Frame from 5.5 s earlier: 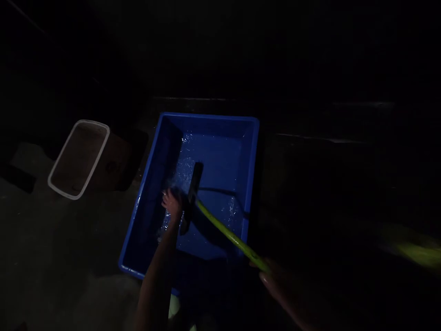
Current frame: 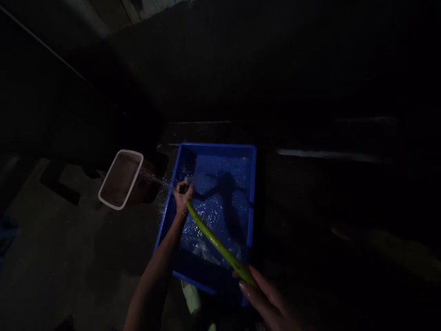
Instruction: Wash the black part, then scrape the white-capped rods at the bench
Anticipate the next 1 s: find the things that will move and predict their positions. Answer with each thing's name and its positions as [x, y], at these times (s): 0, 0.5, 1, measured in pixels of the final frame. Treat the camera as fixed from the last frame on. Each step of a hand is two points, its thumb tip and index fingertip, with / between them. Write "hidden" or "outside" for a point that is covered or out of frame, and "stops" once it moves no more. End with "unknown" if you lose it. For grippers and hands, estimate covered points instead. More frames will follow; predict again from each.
right hand: [247, 298]/[239, 278] [233, 281]/[223, 274] [224, 279]/[216, 279]

